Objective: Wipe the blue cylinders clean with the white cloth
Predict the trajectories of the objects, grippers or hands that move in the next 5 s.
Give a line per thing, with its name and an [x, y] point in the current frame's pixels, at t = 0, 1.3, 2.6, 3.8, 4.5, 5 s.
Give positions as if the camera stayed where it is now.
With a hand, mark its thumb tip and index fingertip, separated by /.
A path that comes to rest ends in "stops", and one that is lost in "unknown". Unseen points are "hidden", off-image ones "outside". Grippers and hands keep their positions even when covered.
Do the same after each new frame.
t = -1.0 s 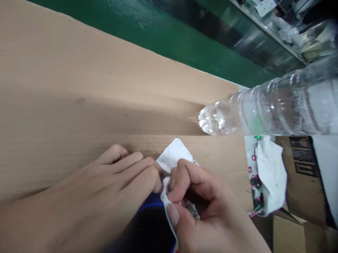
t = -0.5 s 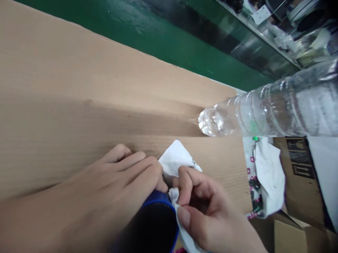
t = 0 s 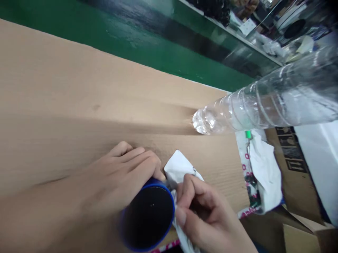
blue cylindrical speaker with black ends: hidden [152, 199] [154, 194] [153, 235] [154, 209] [162, 214]
white wiping cloth: [181, 184] [191, 223] [236, 213] outside [221, 222] [212, 200]
right hand: [154, 216]/[185, 209] [206, 199]/[201, 215] [264, 200]/[231, 170] [211, 185]/[133, 169] [277, 185]/[218, 149] [237, 196]/[236, 151]

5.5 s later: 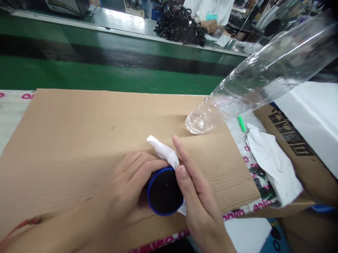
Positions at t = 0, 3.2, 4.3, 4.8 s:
blue cylindrical speaker with black ends: [165, 190] [155, 199] [153, 204] [154, 203]
white wiping cloth: [169, 156] [191, 188] stops
left hand: [171, 195]/[171, 169] [150, 194]/[166, 176] [148, 190]/[158, 181] [145, 191]/[157, 182]

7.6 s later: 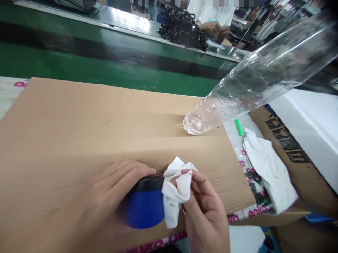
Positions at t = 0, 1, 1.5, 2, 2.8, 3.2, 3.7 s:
blue cylindrical speaker with black ends: [145, 202] [142, 199] [134, 209] [147, 210] [143, 192] [143, 196] [143, 194]
white wiping cloth: [176, 188] [163, 161] [200, 183] [209, 178] stops
right hand: [182, 180]/[182, 172] [169, 153]/[136, 152] [195, 172]/[195, 155] [161, 162]/[130, 157] [163, 169]/[154, 152] [123, 202]/[156, 158] [133, 196]/[146, 161]

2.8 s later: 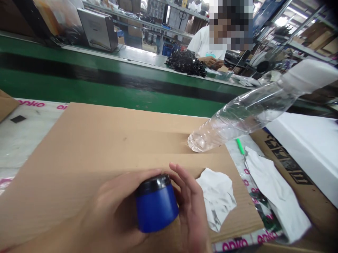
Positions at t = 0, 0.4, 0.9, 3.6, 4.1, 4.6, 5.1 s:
blue cylindrical speaker with black ends: [156, 203] [159, 206] [158, 204] [145, 207] [144, 209] stops
left hand: [151, 214]/[164, 177] [150, 228]/[169, 183] [150, 196]/[165, 176] unknown
right hand: [173, 183]/[164, 167] [140, 212]/[169, 172] [146, 208]/[161, 175] [158, 202]/[159, 176] [158, 198]/[160, 176] [153, 210]/[159, 176] [161, 201]/[158, 178]

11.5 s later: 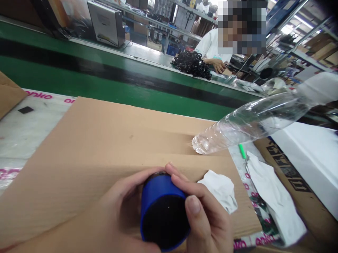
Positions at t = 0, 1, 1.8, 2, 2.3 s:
blue cylindrical speaker with black ends: [165, 211] [158, 190] [162, 201] [161, 196] [163, 211]
right hand: [186, 188]/[174, 181] [196, 171]/[183, 186] [177, 200]/[185, 154] [170, 191]/[170, 156] [183, 180]/[168, 161]

